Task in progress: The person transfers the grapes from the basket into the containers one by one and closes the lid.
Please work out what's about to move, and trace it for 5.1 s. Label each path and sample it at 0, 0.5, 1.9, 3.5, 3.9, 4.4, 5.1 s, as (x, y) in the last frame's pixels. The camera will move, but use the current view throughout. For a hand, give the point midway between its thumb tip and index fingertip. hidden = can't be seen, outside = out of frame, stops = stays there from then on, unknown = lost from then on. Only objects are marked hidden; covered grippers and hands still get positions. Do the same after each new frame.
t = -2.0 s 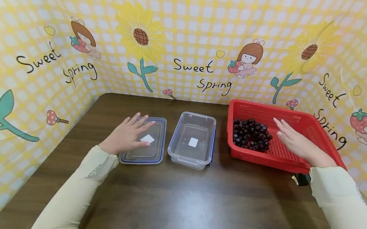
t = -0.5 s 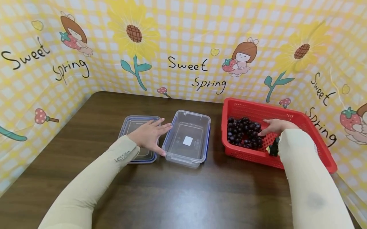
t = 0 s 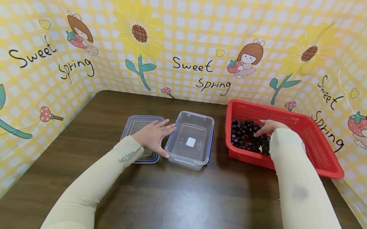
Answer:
bunch of dark grapes: (253, 135) (252, 134) (252, 130) hidden (226, 108) (204, 110) (194, 120)

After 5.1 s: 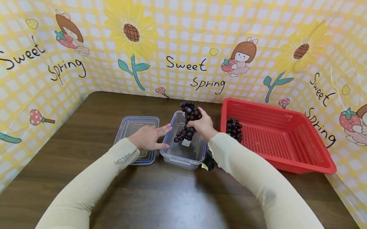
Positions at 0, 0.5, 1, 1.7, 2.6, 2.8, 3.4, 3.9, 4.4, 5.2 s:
bunch of dark grapes: (189, 120) (185, 128) (182, 133) (179, 134) (179, 135) (181, 137) stops
right hand: (185, 116) (182, 123) (178, 129) (174, 131) (172, 136) (174, 135) (188, 124) (225, 120) (242, 120) (235, 125)

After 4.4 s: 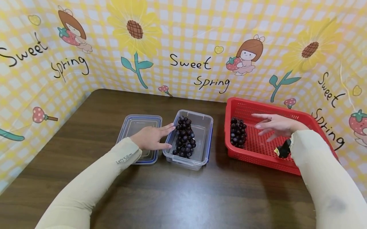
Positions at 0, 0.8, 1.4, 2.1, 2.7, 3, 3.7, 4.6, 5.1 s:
bunch of dark grapes: (238, 132) (238, 132) (238, 132) (238, 132) (239, 133) (240, 131) (244, 122) (234, 102) (217, 94)
right hand: (247, 120) (239, 125) (230, 125) (224, 126) (225, 126) (227, 124) (235, 110) (224, 92) (208, 88)

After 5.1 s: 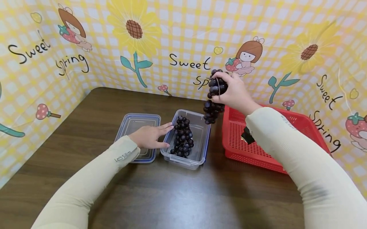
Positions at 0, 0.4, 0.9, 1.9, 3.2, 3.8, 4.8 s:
bunch of dark grapes: (215, 96) (200, 111) (194, 125) (193, 138) stops
left hand: (166, 136) (166, 136) (166, 136) (166, 136) (166, 136) (166, 136) (120, 115)
right hand: (206, 89) (193, 101) (187, 117) (184, 132) (191, 123) (189, 115) (146, 129)

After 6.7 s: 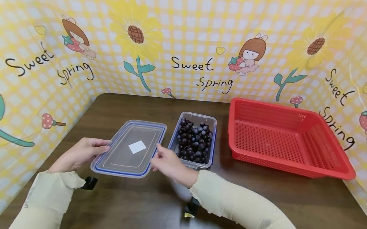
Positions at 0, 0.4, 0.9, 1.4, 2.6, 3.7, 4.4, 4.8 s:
clear lid with blue seal: (134, 148) (158, 140) (188, 142) (201, 130) (194, 124) (194, 130) (194, 133) (194, 134)
left hand: (109, 144) (131, 137) (157, 134) (167, 128) (166, 126) (169, 126) (169, 130) (170, 131)
right hand: (148, 152) (177, 136) (205, 131) (215, 129) (203, 141) (203, 143) (203, 146) (205, 139)

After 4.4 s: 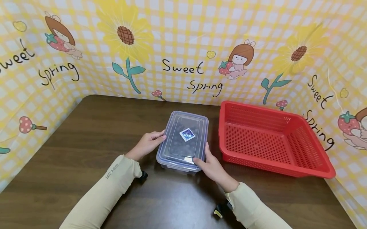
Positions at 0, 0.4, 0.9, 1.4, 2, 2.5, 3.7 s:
clear lid with blue seal: (185, 136) (185, 137) (185, 138) (185, 139) (184, 139) (184, 139) (176, 139)
clear plastic container with blue latches: (183, 144) (183, 144) (184, 144) (184, 145) (184, 146) (184, 146) (176, 146)
left hand: (160, 133) (160, 135) (161, 132) (163, 135) (163, 135) (163, 134) (150, 135)
right hand: (194, 149) (196, 142) (197, 141) (200, 142) (199, 141) (195, 139) (188, 139)

